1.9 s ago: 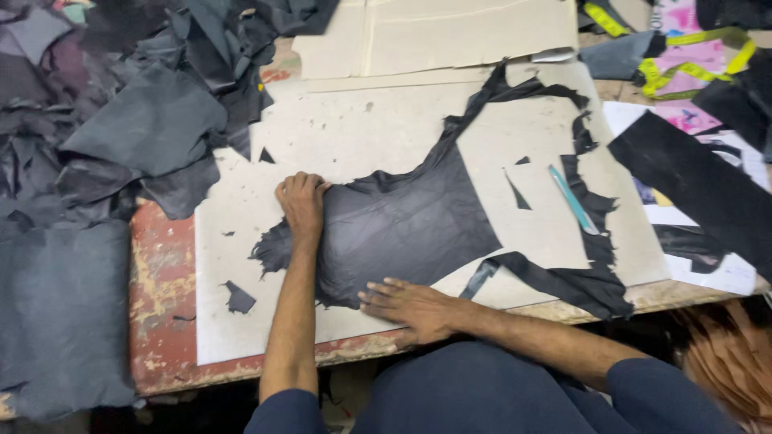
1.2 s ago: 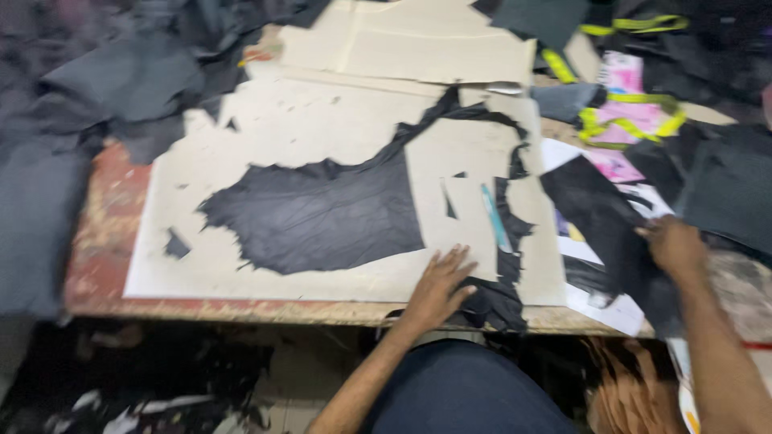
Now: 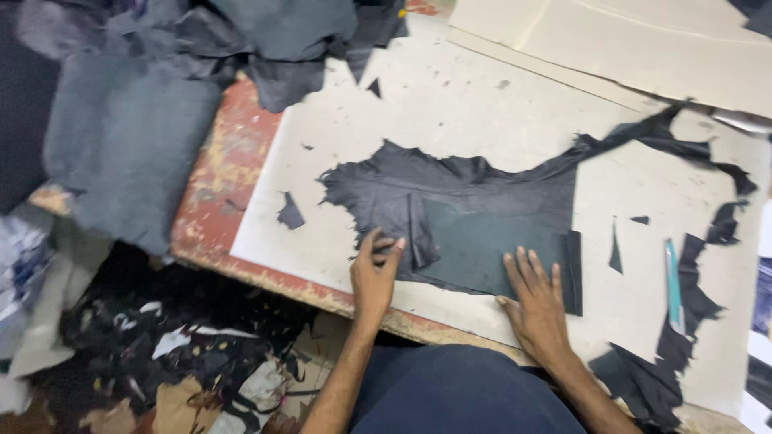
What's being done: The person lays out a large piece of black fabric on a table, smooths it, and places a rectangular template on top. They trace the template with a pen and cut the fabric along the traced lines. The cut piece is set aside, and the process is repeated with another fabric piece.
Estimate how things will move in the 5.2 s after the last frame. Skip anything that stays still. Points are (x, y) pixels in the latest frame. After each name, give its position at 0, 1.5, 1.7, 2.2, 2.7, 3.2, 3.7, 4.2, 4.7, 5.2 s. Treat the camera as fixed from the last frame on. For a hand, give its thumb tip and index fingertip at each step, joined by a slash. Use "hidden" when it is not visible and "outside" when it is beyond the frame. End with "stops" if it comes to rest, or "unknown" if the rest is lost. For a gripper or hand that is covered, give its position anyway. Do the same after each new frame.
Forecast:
rectangular grey-green leather template: (495, 247) (478, 240) (490, 242) (496, 245) (483, 241) (483, 239) (481, 239) (465, 240) stops
left hand: (406, 247)/(380, 229) (379, 249)/(371, 228) (399, 261)/(404, 244) (427, 267)/(429, 260) (353, 251)/(347, 242) (366, 254)/(357, 251) (358, 254)/(349, 252) (350, 257)/(357, 225) (343, 264)/(364, 248) (351, 266)/(362, 250)
right hand: (491, 302)/(501, 257) (466, 275)/(482, 235) (469, 274)/(484, 234) (472, 275)/(487, 237) (474, 277)/(488, 238) (474, 275)/(488, 237) (470, 276)/(486, 237) (459, 278)/(477, 238) (454, 280)/(472, 238) (472, 295)/(507, 254)

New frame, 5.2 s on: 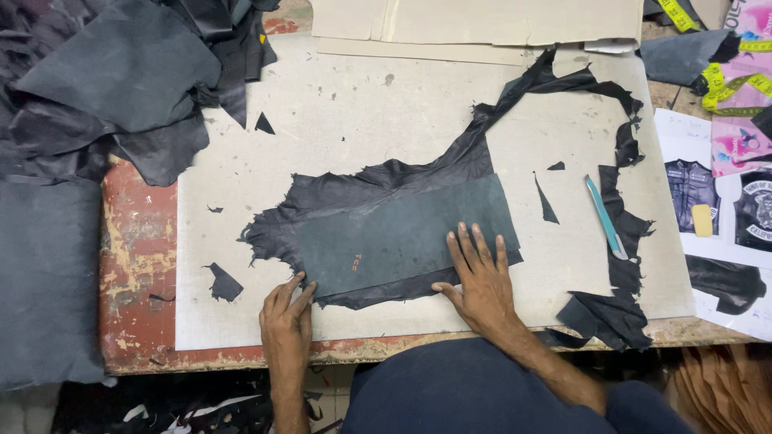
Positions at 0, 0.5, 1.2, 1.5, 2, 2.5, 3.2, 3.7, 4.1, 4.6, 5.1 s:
teal utility knife: (604, 217) (604, 217) (604, 217) (604, 217) (604, 217) (604, 217) (604, 217) (604, 217) (584, 190) (495, 210) (330, 272)
left hand: (307, 305)/(312, 285) (314, 289)/(313, 273) (308, 287)/(309, 270) (298, 282)/(303, 256) (316, 279)/(311, 257) (316, 275)/(310, 254) (310, 280)/(309, 254) (309, 279)/(307, 253) (308, 275)/(306, 248) (309, 270)/(308, 243) (319, 264)/(315, 238)
right hand: (431, 286)/(449, 236) (429, 298)/(447, 244) (464, 283)/(482, 236) (480, 286)/(489, 243) (485, 290)/(491, 248) (486, 288)/(491, 247) (490, 283)/(497, 246) (548, 252)/(555, 225) (580, 203)/(589, 195) (508, 218)/(502, 201) (341, 272)/(324, 268)

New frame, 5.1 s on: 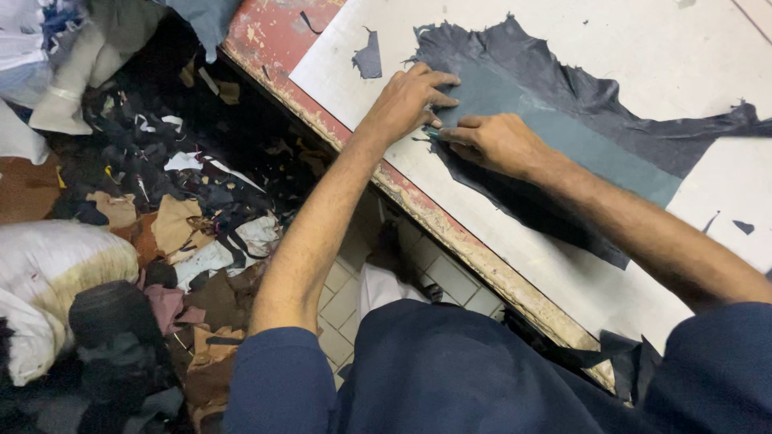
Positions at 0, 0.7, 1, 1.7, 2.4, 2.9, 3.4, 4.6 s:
ragged black leather piece with long tail: (573, 99) (573, 99) (573, 99) (573, 99) (573, 99) (573, 99) (573, 99) (593, 113)
teal utility knife: (452, 137) (515, 178) (578, 213) (636, 258) (505, 70) (510, 87) (594, 143) (465, 91)
left hand: (437, 126)/(457, 101) (436, 125)/(456, 102) (434, 122)/(455, 99) (434, 121)/(454, 97) (434, 131)/(452, 110) (431, 140)/(451, 110) (426, 138)/(443, 108) (503, 89)/(501, 90)
right hand: (456, 148)/(444, 132) (508, 186)/(489, 171) (576, 228)/(554, 207) (646, 280)/(624, 259) (506, 82)/(500, 66) (495, 103)/(482, 76) (574, 154)/(562, 126) (460, 112)/(475, 90)

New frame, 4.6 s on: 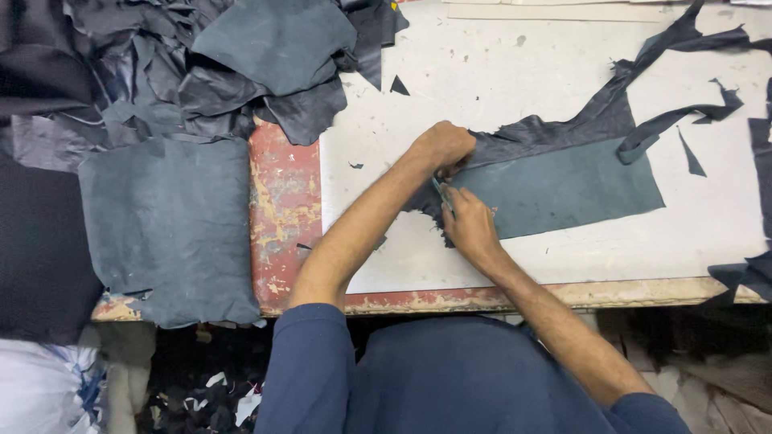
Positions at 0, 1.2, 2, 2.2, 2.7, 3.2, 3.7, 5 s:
ragged black leather piece with long tail: (531, 136) (517, 142) (517, 142) (517, 142) (517, 142) (543, 158) (684, 100) (732, 237)
rectangular grey-green leather template: (555, 189) (523, 202) outside outside outside stops
teal utility knife: (444, 197) (746, 193) (746, 193) (746, 193) (746, 193) (746, 193) outside outside
left hand: (452, 164)/(451, 165) (435, 197)/(426, 181) (767, 175)/(753, 176) outside (733, 160)/(753, 128) (573, 145)/(569, 144) (716, 104)/(711, 110) (686, 270)/(703, 201)
right hand: (446, 207)/(444, 186) (601, 189)/(628, 186) outside outside outside (714, 141)/(720, 107) outside (769, 299)/outside

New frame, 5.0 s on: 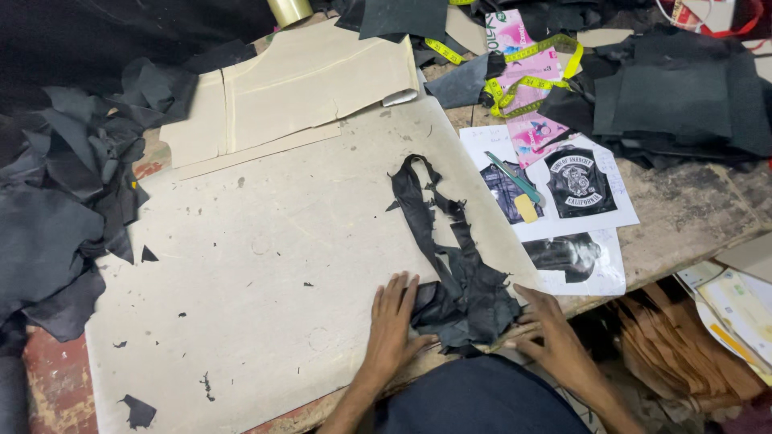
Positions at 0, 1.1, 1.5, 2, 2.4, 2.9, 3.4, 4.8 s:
large beige cardboard vest pattern: (289, 94) (289, 94) (290, 87) (241, 46) outside (493, 61) (491, 56) (504, 17)
long beige cardboard strip: (257, 153) (257, 153) (257, 153) (257, 153) (257, 153) (257, 153) (257, 153) (525, 125)
left hand: (436, 335)/(418, 273) (375, 168)/(376, 153) (372, 102)/(376, 94) (316, 7)/(313, 10) outside (519, 129)/(514, 125) (419, 161)/(433, 140) (456, 250)/(470, 225)
right hand: (508, 337)/(513, 277) (638, 343)/(655, 326) (612, 297)/(634, 282) (568, 291)/(581, 264) (550, 292)/(560, 265) (531, 220)/(538, 193) (526, 97)/(548, 89) (593, 178)/(608, 150)

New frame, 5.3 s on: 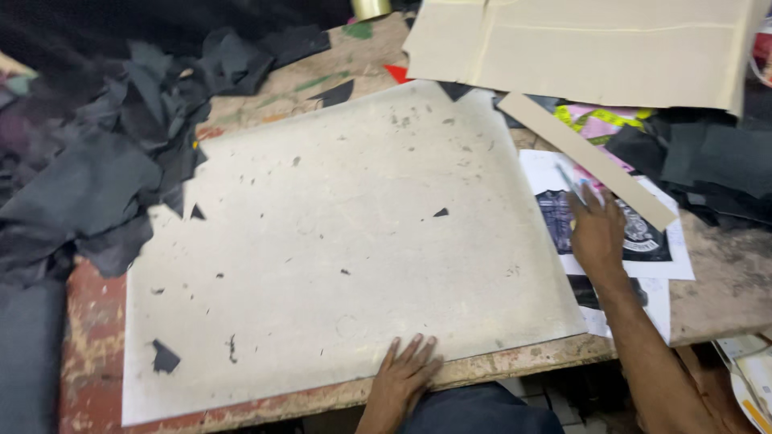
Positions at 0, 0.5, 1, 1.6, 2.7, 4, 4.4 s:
black leather hide with grey back: (29, 356) (29, 356) (29, 356) outside (287, 298) (349, 272) (386, 232)
black leather hide with grey back: hidden hidden hidden hidden (23, 368) (77, 369) (273, 328)
left hand: (432, 385)/(439, 356) (295, 359)/(294, 348) outside outside (21, 368)/(15, 331) outside (322, 376)/(328, 353)
right hand: (578, 223)/(568, 199) (440, 256)/(433, 243) (299, 318)/(292, 313) (230, 352)/(226, 312) (376, 246)/(379, 222) (383, 291)/(395, 257) (367, 301)/(375, 277)

